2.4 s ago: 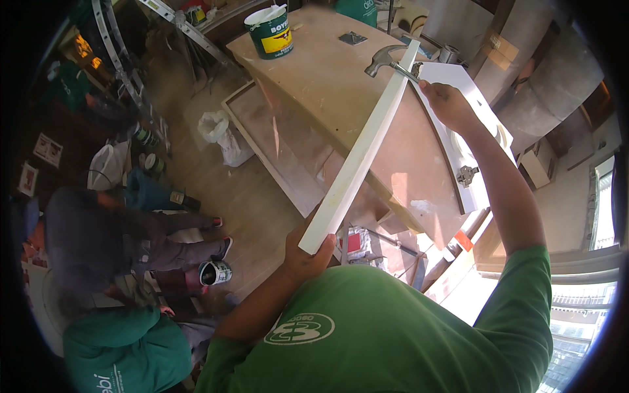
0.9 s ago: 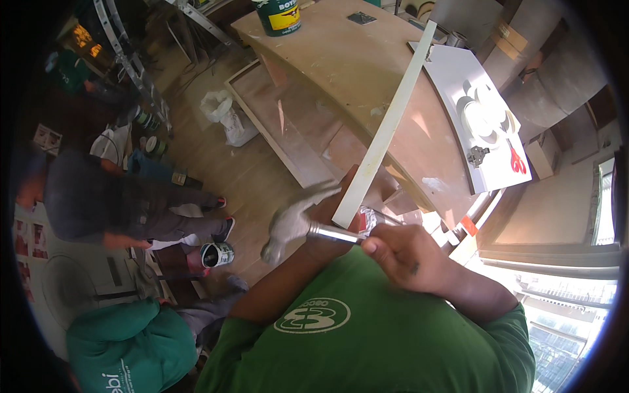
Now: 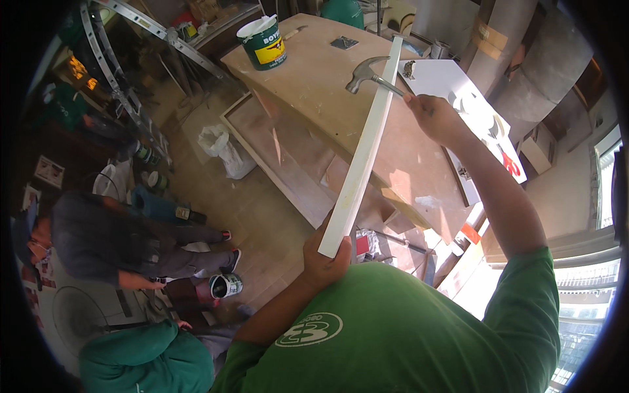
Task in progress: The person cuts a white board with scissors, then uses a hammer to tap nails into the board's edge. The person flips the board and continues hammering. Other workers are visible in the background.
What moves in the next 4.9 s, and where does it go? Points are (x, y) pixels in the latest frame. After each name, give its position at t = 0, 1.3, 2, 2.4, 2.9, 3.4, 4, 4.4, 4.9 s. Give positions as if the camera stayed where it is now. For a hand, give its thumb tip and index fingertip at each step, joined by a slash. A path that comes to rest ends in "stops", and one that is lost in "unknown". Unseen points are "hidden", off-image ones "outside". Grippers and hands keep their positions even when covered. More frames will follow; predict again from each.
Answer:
claw hammer with teal handle: (395, 89) (436, 193) hidden hidden hidden hidden hidden hidden hidden
left hand: (343, 236)/(344, 224) (366, 218)/(354, 185) (358, 222)/(347, 176) (356, 213)/(345, 171) (358, 218)/(349, 176) (355, 219)/(344, 176) (355, 220)/(344, 178) (356, 222)/(345, 179) (351, 217)/(340, 178)
right hand: (406, 94)/(417, 115) (445, 172)/(444, 176) (432, 162)/(435, 159) (430, 158)/(434, 152) (429, 155)/(434, 150) (426, 164)/(432, 162) (428, 166)/(434, 164) stops

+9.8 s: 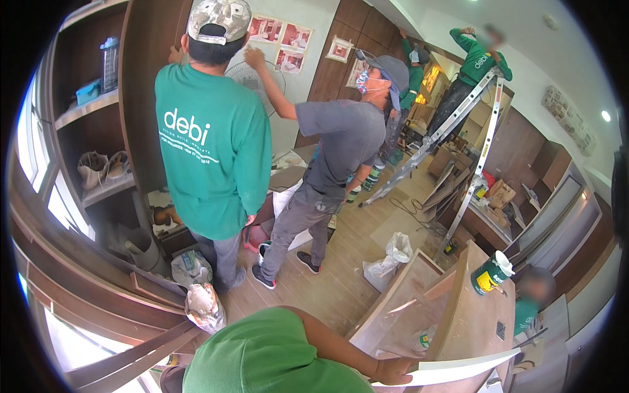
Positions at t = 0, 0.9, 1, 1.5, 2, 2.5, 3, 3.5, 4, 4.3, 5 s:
left hand: (409, 378)/(432, 363) (408, 377)/(430, 362) (409, 377)/(431, 362) (408, 377)/(430, 361) (406, 378)/(429, 363) (408, 377)/(431, 361) (407, 381)/(427, 367) (402, 378)/(411, 375) (408, 389)/(434, 372) (404, 390)/(422, 380) (434, 360)/(446, 342)

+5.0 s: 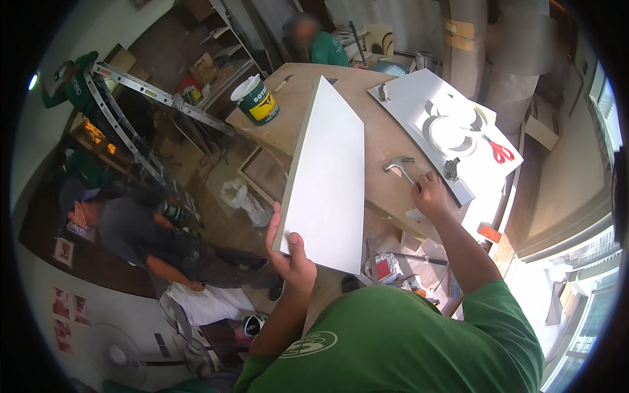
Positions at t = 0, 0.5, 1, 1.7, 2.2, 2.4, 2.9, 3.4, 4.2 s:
plain white board: (326, 175) (317, 176) (312, 177) (331, 179) (343, 173) stops
claw hammer with teal handle: (412, 181) (412, 181) (412, 181) (411, 183) (390, 108) (353, 100) (340, 107) (346, 114) (346, 188)
left hand: (295, 236)/(277, 215) (266, 210)/(248, 194) (264, 202)/(245, 184) (319, 235)/(296, 208) (357, 252)/(350, 235) (359, 251)/(351, 234) (357, 252)/(349, 235) (363, 254)/(355, 233) (361, 253)/(355, 234)
right hand: (415, 188)/(419, 185) (415, 187)/(419, 184) (415, 187)/(419, 185) (414, 189)/(418, 183) (393, 121)/(398, 127) (359, 99)/(370, 110) (342, 102)/(357, 108) (350, 111)/(366, 117) (357, 181)/(380, 190)

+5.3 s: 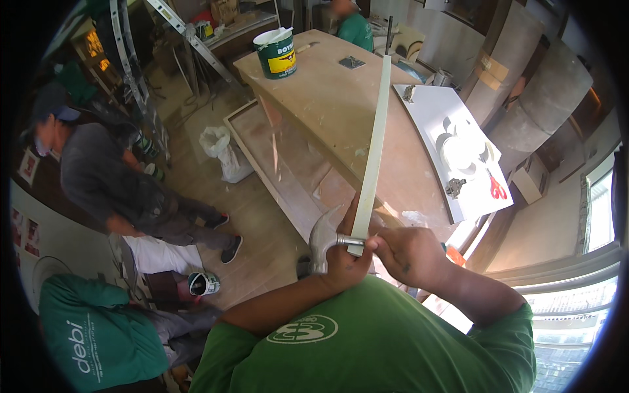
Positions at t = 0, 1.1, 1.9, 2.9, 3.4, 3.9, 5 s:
plain white board: (374, 152) (379, 155) (392, 168) (412, 157) (331, 157) (338, 175) (378, 186)
claw hammer with teal handle: (364, 243) (383, 170) (440, 186) (432, 256) (455, 238) (489, 202) (483, 201)
left hand: (373, 242)/(358, 203) (366, 247)/(362, 197) (415, 248)/(435, 210) (467, 199)/(481, 156) (282, 187)/(275, 164) (278, 230)/(295, 220) (337, 217)/(355, 212)
right hand: (371, 241)/(387, 250) (391, 173)/(406, 188) (458, 179)/(443, 192) (444, 231)/(440, 242) (448, 239)/(445, 245) (482, 207)/(482, 203) (478, 202)/(487, 198)

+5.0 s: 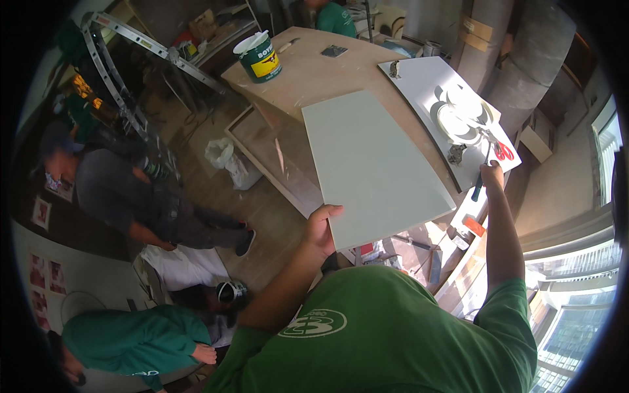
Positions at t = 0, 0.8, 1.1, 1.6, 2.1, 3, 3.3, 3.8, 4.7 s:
plain white board: (371, 167) (351, 137) (350, 135) (351, 141) (347, 144) (347, 144) (347, 141) (351, 125) (336, 156)
claw hammer with teal handle: (486, 162) (480, 162) (480, 162) (480, 162) (480, 162) (480, 162) (481, 163) (490, 158) (514, 160)
left hand: (335, 206)/(353, 197) (354, 182)/(349, 160) (359, 174)/(353, 155) (358, 179)/(357, 173) (336, 254)/(331, 249) (310, 237)/(313, 238) (324, 150)/(332, 157) (333, 119)/(329, 118) (317, 147)/(337, 107)
right hand: (483, 165)/(491, 159) (484, 248)/(489, 245) (474, 281)/(478, 278) (460, 300)/(463, 299) (431, 308)/(431, 309) (485, 191)/(480, 194) (474, 177)/(479, 181) (486, 165)/(486, 170) (507, 170)/(502, 167)

